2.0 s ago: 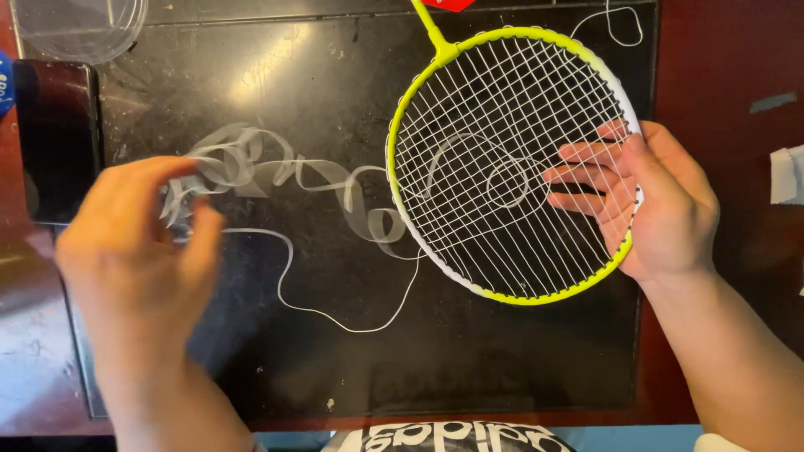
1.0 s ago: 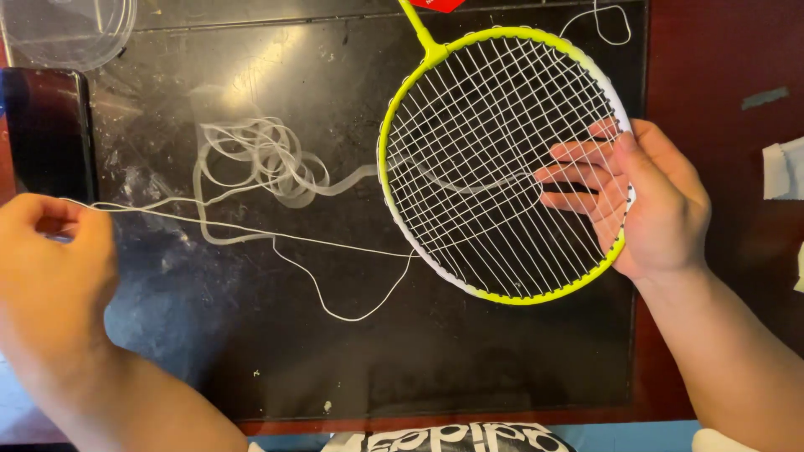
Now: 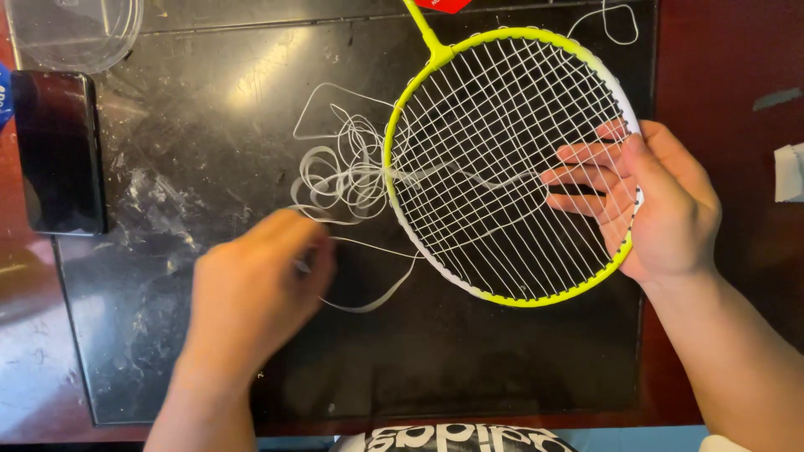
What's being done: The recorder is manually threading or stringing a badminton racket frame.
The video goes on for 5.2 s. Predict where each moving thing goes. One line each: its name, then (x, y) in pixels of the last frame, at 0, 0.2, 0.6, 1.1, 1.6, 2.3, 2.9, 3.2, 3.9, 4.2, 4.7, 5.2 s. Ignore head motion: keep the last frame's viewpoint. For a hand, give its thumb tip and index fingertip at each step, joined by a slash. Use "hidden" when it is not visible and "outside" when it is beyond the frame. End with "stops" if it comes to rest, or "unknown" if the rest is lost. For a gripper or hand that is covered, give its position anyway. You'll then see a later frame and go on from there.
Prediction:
long white racket string: (348, 180) (379, 245) (432, 209) (422, 197) (379, 213) (455, 213) (455, 202) (452, 208) (432, 204) (429, 198) (272, 185) (382, 201)
left hand: (323, 247)/(317, 238) (84, 249)/(84, 246) (326, 271)/(317, 252) (392, 286)/(401, 264) (166, 213)/(154, 216) (436, 340)/(450, 325) (407, 265)/(409, 247) (367, 261)/(356, 251) (410, 289)/(407, 270) (392, 274)/(377, 269) (135, 199)/(129, 187) (420, 292)/(413, 284)

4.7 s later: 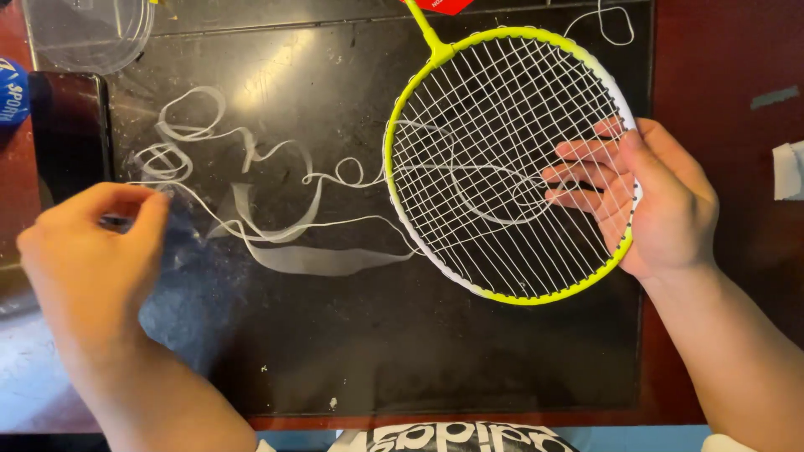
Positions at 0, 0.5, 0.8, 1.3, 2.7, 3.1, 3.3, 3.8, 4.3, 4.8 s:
yellow and white badminton racket: (511, 164) (513, 162) (513, 162) (510, 164) (481, 210) (475, 211) (481, 216) stops
long white racket string: (276, 188) (383, 204) (385, 206) (351, 197) (153, 228) (125, 301) (139, 293) (152, 294) (161, 294) (191, 285)
left hand: (143, 202)/(137, 191) (421, 295)/(414, 286) (412, 272)/(411, 264) (339, 258)/(320, 259) (122, 242)/(112, 226) (347, 357)/(349, 292) (448, 291)/(471, 240) (466, 276)/(463, 241) (465, 263)/(464, 239) (465, 257)/(457, 244)
right hand: (635, 135)/(602, 133) (639, 132)/(604, 127) (638, 132)/(603, 126) (636, 133)/(602, 129) (586, 183)/(581, 142) (553, 197)/(558, 173) (493, 255)/(497, 244) (491, 244)/(494, 238) (481, 253)/(487, 238) (527, 209)/(521, 202)

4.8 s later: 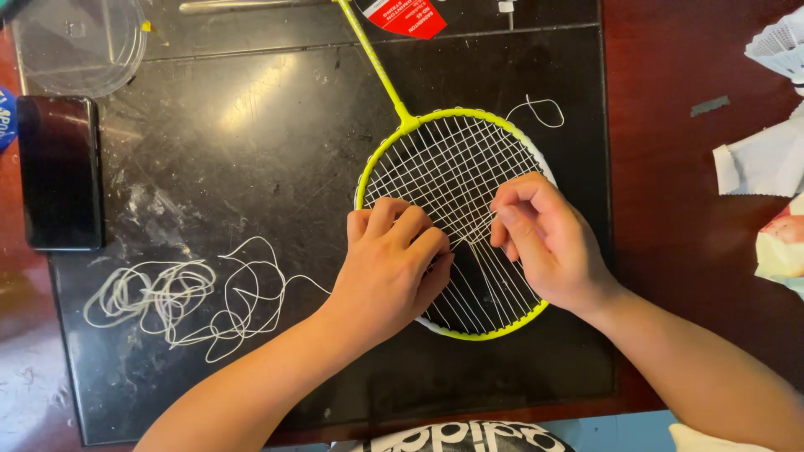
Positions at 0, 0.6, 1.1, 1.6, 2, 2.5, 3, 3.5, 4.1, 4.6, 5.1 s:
long white racket string: (188, 295) (199, 296) (243, 290) (248, 285) (248, 285) (257, 284) (298, 274) (295, 262) (292, 262) (299, 254) (297, 256)
left hand: (448, 264)/(441, 252) (445, 265)/(440, 249) (440, 264)/(433, 255) (441, 271)/(440, 249) (439, 268)/(434, 259) (448, 262)/(445, 247) (453, 269)/(454, 237) (449, 259)/(443, 247) (446, 270)/(443, 258) (444, 267)/(439, 255) (446, 276)/(444, 259)
right hand: (503, 218)/(498, 212) (474, 259)/(463, 243) (562, 192)/(573, 180) (469, 270)/(455, 250) (503, 230)/(512, 231) (464, 273)/(470, 268) (512, 203)/(516, 200) (572, 230)/(609, 220) (575, 169)/(575, 174) (503, 288)/(481, 276) (524, 198)/(520, 194)

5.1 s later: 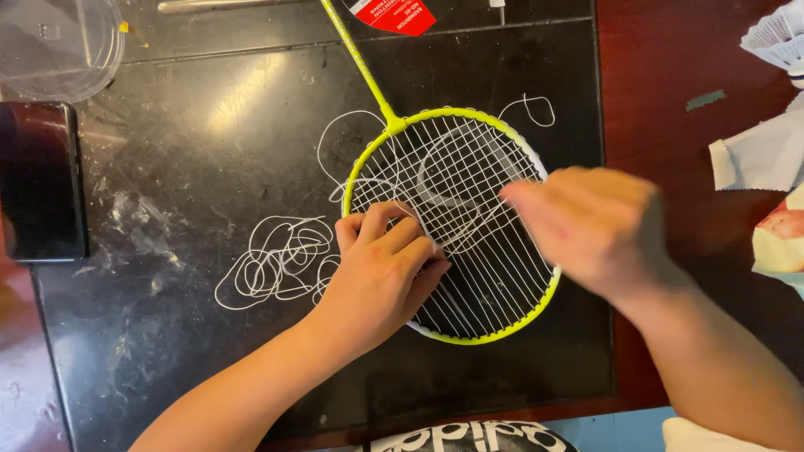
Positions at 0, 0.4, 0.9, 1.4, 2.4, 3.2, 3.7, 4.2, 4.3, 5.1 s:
long white racket string: (286, 257) (296, 271) (414, 244) (370, 283) (316, 245) (274, 231) (151, 285) (282, 308) (306, 310) (487, 213)
left hand: (442, 274)/(440, 256) (436, 272)/(434, 259) (382, 255)/(379, 238) (345, 305)/(339, 299) (432, 288)/(444, 218) (361, 307)/(354, 283) (238, 317)/(221, 319) (150, 331)/(141, 339) (176, 332)/(162, 316) (452, 250)/(446, 242)
right hand: (520, 193)/(515, 189) (641, 118)/(646, 119) (455, 276)/(453, 255) (467, 271)/(466, 257) (489, 216)/(496, 214) (585, 138)/(589, 145) (582, 135)/(584, 143) (573, 141)/(579, 150) (567, 143)/(574, 150) (713, 72)/(713, 73)

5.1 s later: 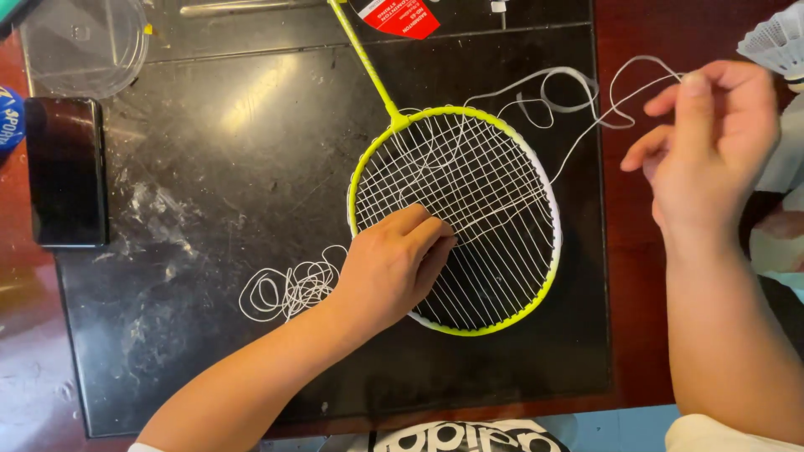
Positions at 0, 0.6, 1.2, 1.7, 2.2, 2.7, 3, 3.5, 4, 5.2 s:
long white racket string: (484, 213) (453, 192) (495, 196) (516, 146) (560, 123) (526, 152) (601, 111) (546, 132) (610, 112) (613, 105)
right hand: (696, 79)/(697, 80) (484, 246)/(473, 235) (602, 167)/(620, 139) (525, 201)/(526, 192) (655, 139)/(679, 105) (527, 205)/(527, 197) (787, 54)/(796, 50) (484, 255)/(468, 240) (690, 96)/(695, 103) (772, 84)/(778, 76)

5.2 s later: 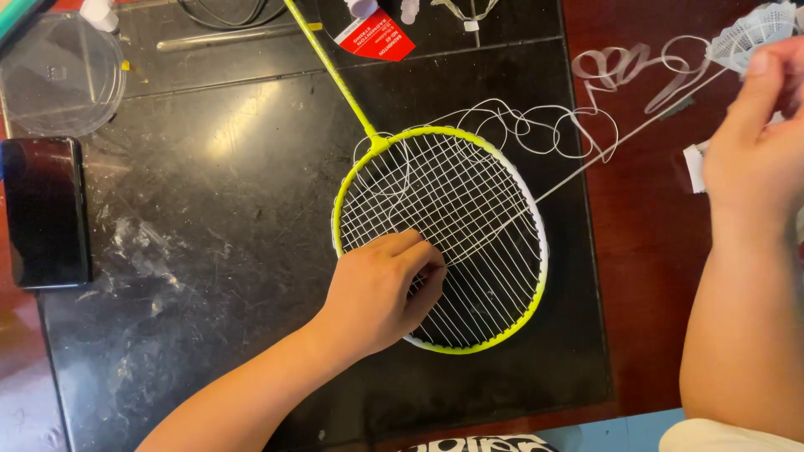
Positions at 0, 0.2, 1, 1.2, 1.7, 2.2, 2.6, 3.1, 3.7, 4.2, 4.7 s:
yellow and white badminton racket: (440, 237) (440, 237) (440, 237) (440, 237) (440, 237) (440, 237) (429, 248) (394, 267) (386, 268) stops
long white racket string: (584, 119) (591, 112) (536, 108) (550, 104) (531, 121) (535, 116) (536, 121) (534, 124) stops
left hand: (439, 276)/(431, 270) (440, 275)/(431, 268) (440, 275)/(429, 271) (440, 277)/(429, 270) (440, 277)/(429, 270) (444, 278)/(433, 275) (437, 289)/(423, 278) (434, 294)/(423, 279) (447, 271)/(441, 258) (449, 275)/(439, 263) (444, 271)/(437, 255)
right hand: (730, 94)/(734, 87) (697, 81)/(713, 66) (632, 111)/(636, 117) (744, 74)/(743, 74) (475, 272)/(445, 260) (555, 148)/(563, 142) (503, 238)/(504, 227) (465, 263)/(469, 258) (467, 271)/(456, 236) (489, 217)/(488, 211) (466, 274)/(455, 256)

